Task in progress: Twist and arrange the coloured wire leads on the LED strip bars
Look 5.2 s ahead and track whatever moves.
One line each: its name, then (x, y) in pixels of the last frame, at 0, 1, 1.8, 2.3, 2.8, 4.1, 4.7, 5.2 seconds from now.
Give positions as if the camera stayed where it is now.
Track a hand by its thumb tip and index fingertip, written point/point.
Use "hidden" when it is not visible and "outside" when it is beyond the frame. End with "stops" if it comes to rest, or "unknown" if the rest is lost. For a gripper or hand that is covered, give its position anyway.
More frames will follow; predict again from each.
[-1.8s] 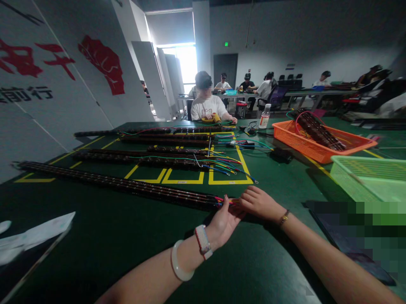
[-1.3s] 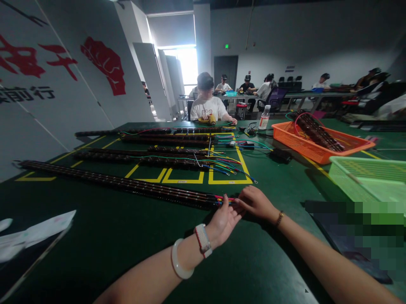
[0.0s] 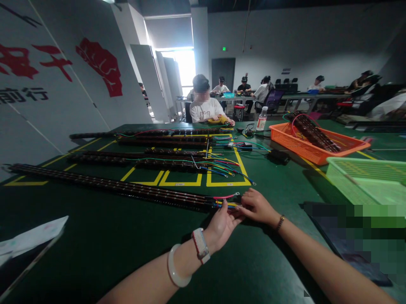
left hand: (225, 198)/(239, 203) (227, 200)/(238, 207) (225, 199)/(236, 207) (240, 207)/(243, 218) (244, 212)/(246, 224) (229, 203)/(232, 204) (227, 199)/(241, 204) (226, 199)/(241, 207)
right hand: (237, 207)/(246, 211) (235, 195)/(240, 199) (237, 208)/(244, 211) (235, 203)/(241, 193) (230, 205)/(227, 192) (231, 210)/(228, 211) (238, 211)/(238, 204) (237, 208)/(240, 210)

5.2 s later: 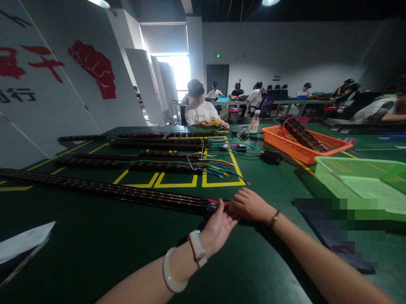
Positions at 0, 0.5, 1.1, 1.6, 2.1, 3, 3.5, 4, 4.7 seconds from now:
left hand: (222, 198)/(236, 205) (221, 199)/(238, 207) (223, 199)/(240, 207) (223, 199)/(236, 205) (223, 201)/(235, 210) (223, 200)/(234, 209) (232, 205)/(238, 214) (233, 206)/(239, 214) (224, 199)/(236, 200)
right hand: (232, 207)/(236, 209) (229, 197)/(240, 204) (226, 186)/(230, 193) (232, 208)/(241, 211) (228, 191)/(230, 196) (231, 204)/(239, 208) (230, 202)/(233, 191) (223, 204)/(227, 201) (226, 203)/(228, 204)

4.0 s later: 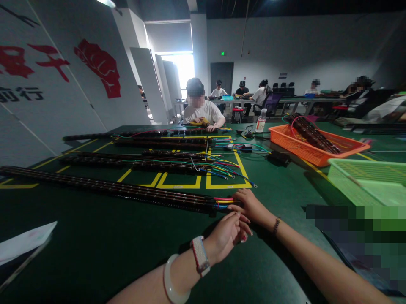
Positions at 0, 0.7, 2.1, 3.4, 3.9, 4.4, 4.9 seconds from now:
left hand: (240, 212)/(247, 221) (230, 203)/(243, 204) (227, 202)/(244, 208) (227, 202)/(242, 207) (229, 203)/(241, 212) (232, 205)/(241, 212) (231, 203)/(238, 211)
right hand: (228, 208)/(233, 204) (232, 207)/(234, 209) (238, 201)/(243, 209) (239, 205)/(245, 211) (236, 199)/(240, 202) (236, 199)/(241, 202) (238, 212)/(247, 215)

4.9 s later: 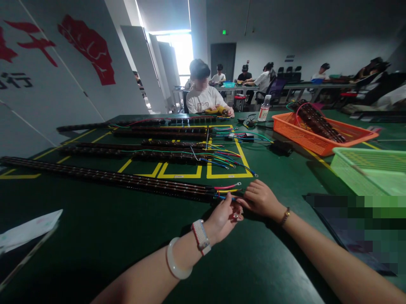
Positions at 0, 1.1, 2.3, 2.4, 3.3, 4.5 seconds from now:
long LED strip bar bundle with coloured leads: (111, 177) (109, 179) (106, 179) (104, 178) (94, 167) (94, 167)
short LED strip bar bundle with coloured leads: (174, 144) (174, 144) (174, 144) (174, 144) (174, 144) (155, 78)
left hand: (232, 192)/(238, 199) (242, 202)/(246, 208) (244, 200)/(258, 215) (245, 201)/(257, 214) (247, 207)/(252, 212) (246, 208)/(253, 214)
right hand: (239, 201)/(247, 203) (236, 193)/(234, 178) (229, 195)/(232, 194) (230, 190)/(232, 190) (214, 145)/(215, 141) outside

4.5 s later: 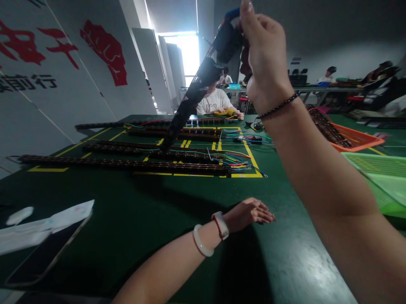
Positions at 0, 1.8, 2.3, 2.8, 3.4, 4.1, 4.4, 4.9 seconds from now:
long LED strip bar bundle with coloured leads: (127, 165) (139, 164) (146, 152) (145, 152) (145, 158) stops
short LED strip bar bundle with coloured leads: (195, 91) (191, 202) (191, 202) (191, 202) (186, 204) (176, 205) stops
right hand: (242, 4)/(232, 31) (222, 168)/(229, 164) (222, 161)/(230, 158) (230, 159)/(233, 152) (247, 203)/(247, 203) (241, 209)/(241, 213) (241, 210)/(240, 215) (241, 210)/(242, 210)

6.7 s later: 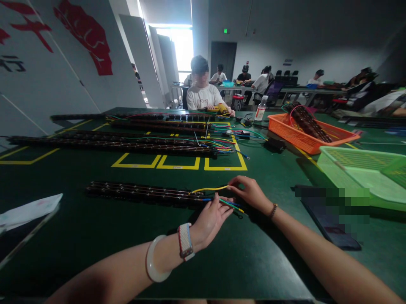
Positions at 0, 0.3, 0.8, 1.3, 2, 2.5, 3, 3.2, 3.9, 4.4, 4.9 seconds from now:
left hand: (218, 194)/(227, 196) (218, 194)/(228, 198) (219, 193)/(228, 197) (217, 193)/(228, 191) (220, 194)/(230, 199) (216, 192)/(229, 201) (217, 192)/(233, 197) (224, 195)/(241, 215) (234, 203)/(246, 228) (234, 203)/(246, 227) (228, 196)/(244, 220)
right hand: (228, 188)/(230, 187) (225, 184)/(226, 184) (229, 184)/(226, 180) (230, 208)/(231, 203) (230, 188)/(238, 190) (230, 190)/(239, 197) (231, 205)/(241, 213) (231, 202)/(242, 209) (229, 199)/(245, 205) (223, 196)/(217, 191) (220, 201)/(224, 204)

